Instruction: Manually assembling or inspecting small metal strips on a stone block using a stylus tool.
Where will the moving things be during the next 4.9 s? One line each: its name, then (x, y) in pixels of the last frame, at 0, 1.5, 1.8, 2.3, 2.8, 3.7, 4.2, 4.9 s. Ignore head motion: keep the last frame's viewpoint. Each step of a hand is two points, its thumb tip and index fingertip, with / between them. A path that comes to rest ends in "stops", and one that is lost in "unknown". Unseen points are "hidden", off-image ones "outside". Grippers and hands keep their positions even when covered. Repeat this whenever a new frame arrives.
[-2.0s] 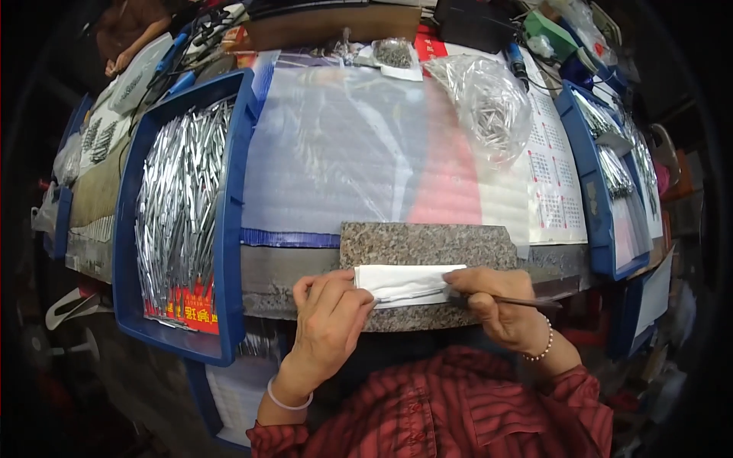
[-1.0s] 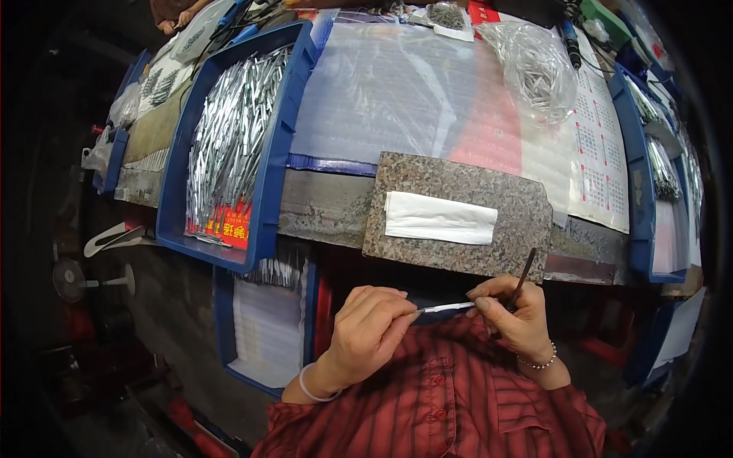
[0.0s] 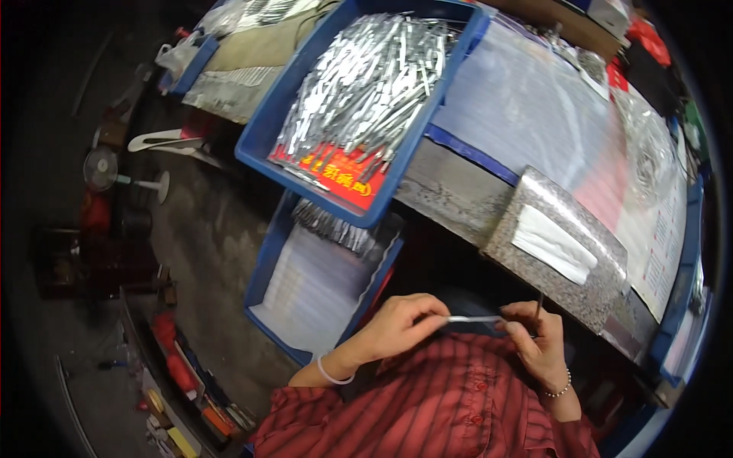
dark-handled stylus tool: (537, 314) (477, 334) (471, 335) (465, 337) (460, 345) (496, 360) (570, 353) (641, 283)
thin silver metal strip: hidden hidden hidden hidden hidden hidden (584, 201) (540, 328)
left hand: (439, 317)/(440, 311) (293, 171)/(300, 171) (288, 177)/(294, 178) (284, 199)/(305, 177) (293, 140)/(297, 136) (534, 147)/(542, 138) (586, 205)/(592, 185) (531, 321)/(537, 304)
right hand: (507, 324)/(507, 315) (477, 344)/(478, 333) (474, 346)/(475, 332) (473, 345)/(477, 335) (471, 355)/(479, 346) (496, 373)/(500, 357) (542, 355)/(543, 339) (614, 286)/(613, 278)

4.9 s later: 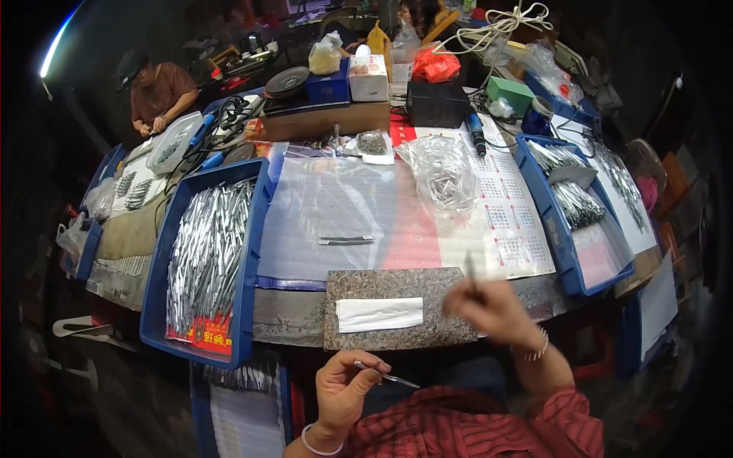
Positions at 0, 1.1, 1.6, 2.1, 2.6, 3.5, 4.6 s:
dark-handled stylus tool: (473, 283) (492, 287) (477, 369) (459, 401) (443, 418) (438, 339) (478, 320)
thin silver metal strip: (387, 376) (395, 374) (408, 378) (408, 382) (406, 381) (342, 331) (373, 325)
short shiny metal piece: hidden (453, 286) (422, 367) (408, 379) (405, 380) hidden hidden
left hand: (375, 376)/(372, 363) (378, 363)/(382, 358) (384, 363)/(399, 351) (387, 366)/(400, 360) (392, 370)/(402, 365) (317, 339)/(322, 343) (348, 339)/(353, 326)
right hand: (446, 305)/(443, 300) (472, 298)/(465, 285) (442, 379)/(433, 366) (433, 397)/(423, 380) (425, 402)/(416, 388) (416, 343)/(400, 335) (491, 317)/(451, 310)

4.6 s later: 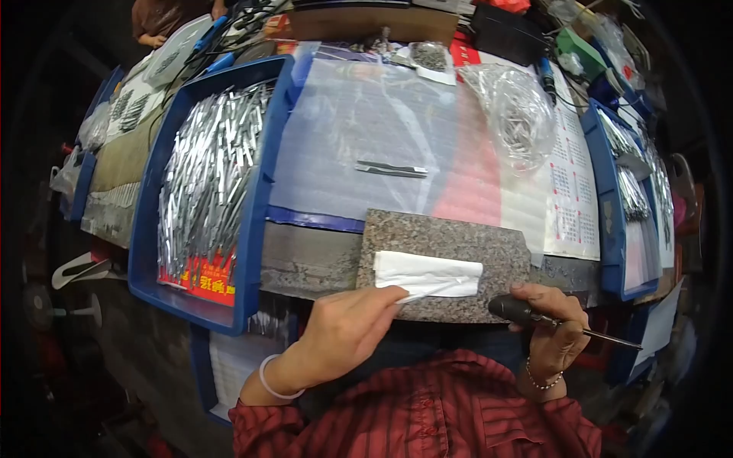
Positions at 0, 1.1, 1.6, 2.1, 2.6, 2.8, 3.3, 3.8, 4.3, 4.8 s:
dark-handled stylus tool: (555, 323) (537, 314) (556, 323) (508, 329) (500, 345) (494, 349) (473, 340) (454, 331) (406, 343) (418, 367)
thin silver metal strip: (421, 293) (435, 290) (427, 301) (438, 354) (431, 368) (425, 370) (415, 366) (390, 363) (331, 360) hidden
left hand: (387, 307)/(397, 292) (396, 296)/(400, 287) (384, 311)/(387, 305) (397, 365)/(399, 362) (392, 376)/(393, 375) (389, 377)/(388, 376) (379, 378)/(375, 376) (363, 376)/(361, 366) (314, 376)/(313, 368) (241, 316)/(240, 317)
right hand: (576, 329)/(522, 296) (534, 322)/(503, 288) (537, 312)/(520, 295) (472, 344)/(465, 339) (462, 359)/(456, 354) (457, 362)/(452, 357) (448, 349)/(431, 350) (419, 351)/(412, 349) (384, 362)/(381, 352) (405, 378)/(401, 369)

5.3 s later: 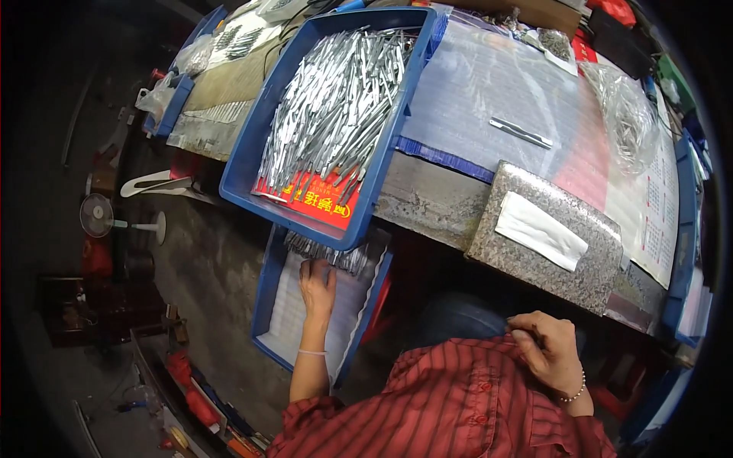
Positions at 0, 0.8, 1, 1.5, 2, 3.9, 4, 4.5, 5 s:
dark-handled stylus tool: (515, 331) (500, 332) (503, 335) (579, 273) (598, 292) hidden hidden hidden (603, 361)
thin silver metal strip: (520, 135) (520, 135) (520, 135) (520, 135) (520, 135) (482, 300) (482, 302) (446, 304) (508, 332)
left hand: (333, 270)/(326, 263) (329, 260)/(325, 257) (326, 253)/(322, 250) (502, 285)/(516, 245) (515, 275)/(526, 233) (485, 303)/(500, 290) (482, 302)/(498, 291) (444, 297)/(455, 276) (488, 337)/(490, 331)
right hand: (517, 335)/(515, 322) (495, 337)/(493, 324) (498, 337)/(496, 326) (574, 282)/(577, 264) (580, 291)/(583, 276) outside outside outside (596, 442)/(578, 437)

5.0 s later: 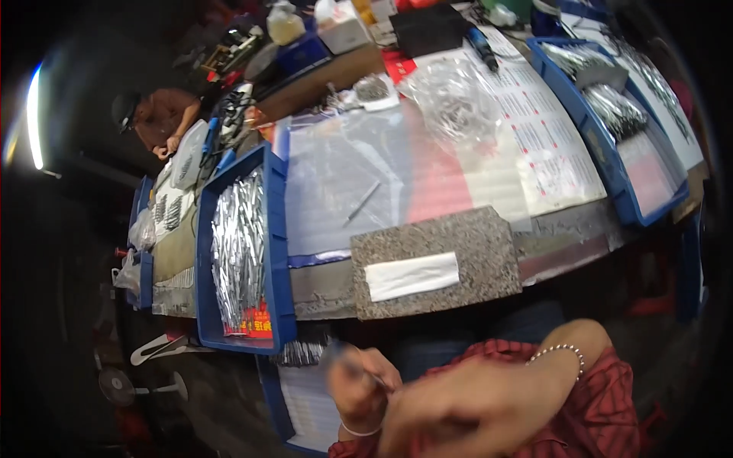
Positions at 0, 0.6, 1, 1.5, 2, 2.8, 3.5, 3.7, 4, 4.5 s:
dark-handled stylus tool: (372, 376) (480, 112) (430, 119) (452, 102) (519, 220) (517, 281) (502, 341) (487, 355) (473, 368) (459, 383)
thin silver metal strip: (386, 366) (449, 364) (572, 358) (476, 340) (439, 330) (430, 344) (427, 343) (428, 341) stops
short shiny metal piece: hidden hidden hidden hidden (489, 252) (454, 304) (450, 331) (436, 334) (427, 335) (426, 336)
left hand: (372, 375)/(371, 371) (463, 380)/(468, 376) (530, 431)/(542, 421) (457, 325)/(469, 308) (435, 326)/(445, 313) (435, 332)/(441, 331) (412, 331)/(421, 315) (402, 329)/(423, 318) stops
right hand: (409, 442)/(408, 437) (468, 141)/(467, 134) (450, 133)/(451, 130) (471, 115)/(472, 113) (480, 265)/(482, 259) (477, 316)/(470, 297) (467, 339)/(459, 328) (457, 345)/(447, 331) (454, 348)/(441, 334) (451, 355)/(434, 340)

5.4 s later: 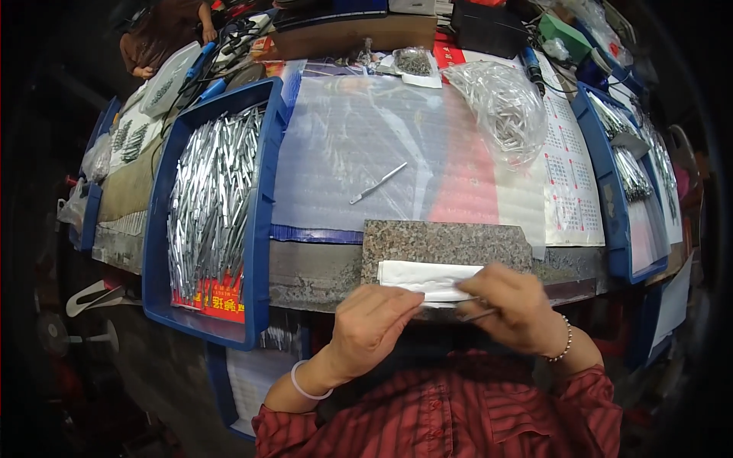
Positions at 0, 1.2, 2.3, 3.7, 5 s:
dark-handled stylus tool: (481, 315) (471, 330) (502, 298) (509, 318) (466, 335)
thin silver metal strip: (444, 302) hidden (417, 298) (437, 345) (285, 359)
left hand: (415, 312)/(419, 299) (396, 309)/(408, 290) (381, 301)/(380, 292) (396, 355)/(397, 352) (283, 378)/(280, 378)
right hand: (468, 311)/(462, 294) (437, 327)/(445, 308) (466, 295)/(454, 281) (472, 342)/(466, 330) (441, 357)/(439, 356)

